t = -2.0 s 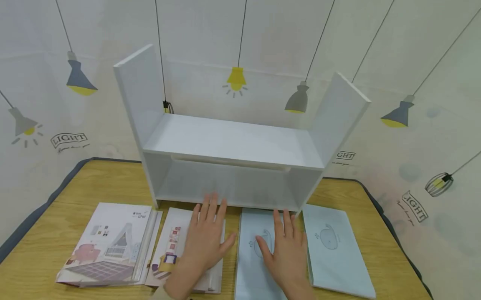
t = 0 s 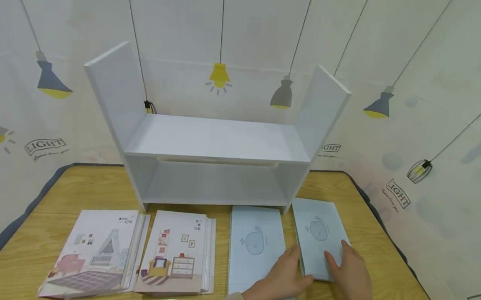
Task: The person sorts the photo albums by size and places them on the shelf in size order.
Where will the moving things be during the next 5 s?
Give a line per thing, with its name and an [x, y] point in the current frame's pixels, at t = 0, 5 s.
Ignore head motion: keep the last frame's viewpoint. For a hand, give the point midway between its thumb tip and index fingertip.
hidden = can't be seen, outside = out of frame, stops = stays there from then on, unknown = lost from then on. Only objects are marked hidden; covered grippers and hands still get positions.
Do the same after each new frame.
left hand: [307, 254] [274, 248]

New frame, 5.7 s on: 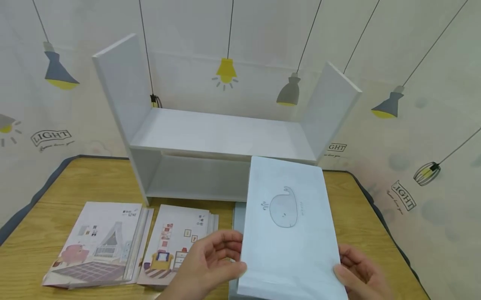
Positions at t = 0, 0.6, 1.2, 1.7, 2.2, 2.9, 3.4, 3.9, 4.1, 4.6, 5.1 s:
light blue whale photo album: [288, 223] [254, 221] [215, 222] [176, 224] [157, 209] [168, 171] [168, 166] [169, 160] [168, 153] [170, 142] [172, 133]
left hand: [245, 243] [207, 243] [167, 247] [127, 255] [102, 243] [119, 197] [122, 187] [124, 178] [123, 172] [130, 168] [133, 156]
right hand: [325, 249] [293, 245] [256, 243] [223, 240] [209, 228] [211, 195] [209, 188] [207, 180] [204, 174] [204, 172] [203, 167]

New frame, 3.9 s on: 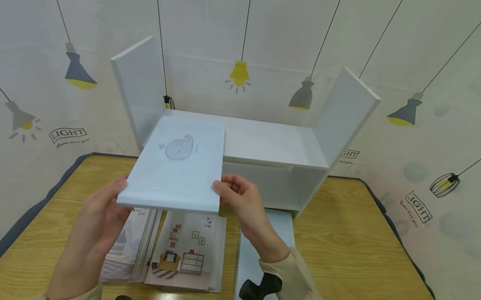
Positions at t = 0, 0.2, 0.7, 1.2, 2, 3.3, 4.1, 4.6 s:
light blue whale photo album: [180, 161] [180, 153] [182, 142] [184, 134] stops
left hand: [137, 177] [136, 171] [143, 167] [147, 155] [149, 152] [174, 191] [211, 213] [231, 228]
right hand: [218, 182] [216, 176] [216, 174] [214, 169] [214, 167] [227, 199] [246, 218] [258, 228]

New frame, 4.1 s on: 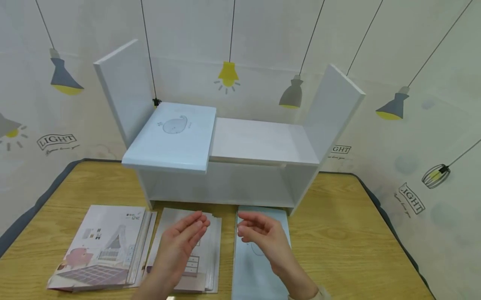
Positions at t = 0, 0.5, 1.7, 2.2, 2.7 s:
left hand: [204, 214] [225, 228] [238, 248] [235, 250] [236, 254]
right hand: [239, 218] [251, 227] [281, 248] [290, 253] [293, 259]

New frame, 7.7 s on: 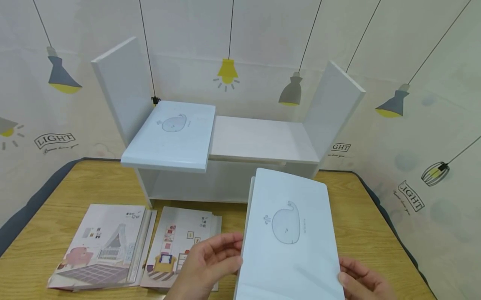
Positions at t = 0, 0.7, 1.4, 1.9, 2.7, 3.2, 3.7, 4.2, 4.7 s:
light blue whale photo album: [290, 238] [289, 224] [284, 203] [281, 188] [280, 175] [279, 169] [278, 160] [277, 153] [277, 147]
left hand: [243, 241] [243, 226] [239, 203] [240, 189] [242, 176] [243, 171] [240, 168] [245, 173] [245, 168]

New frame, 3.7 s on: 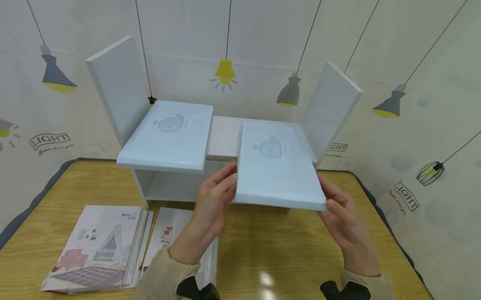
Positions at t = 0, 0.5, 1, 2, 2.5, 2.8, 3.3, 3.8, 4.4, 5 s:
light blue whale photo album: [276, 161] [275, 153] [275, 147] stops
left hand: [238, 169] [242, 174] [243, 169] [239, 175] [229, 185] [219, 192] [203, 203] [190, 212] [173, 220] [157, 229]
right hand: [315, 184] [311, 181] [310, 175] [306, 182] [286, 198] [270, 206] [248, 220] [231, 229] [218, 237] [219, 241]

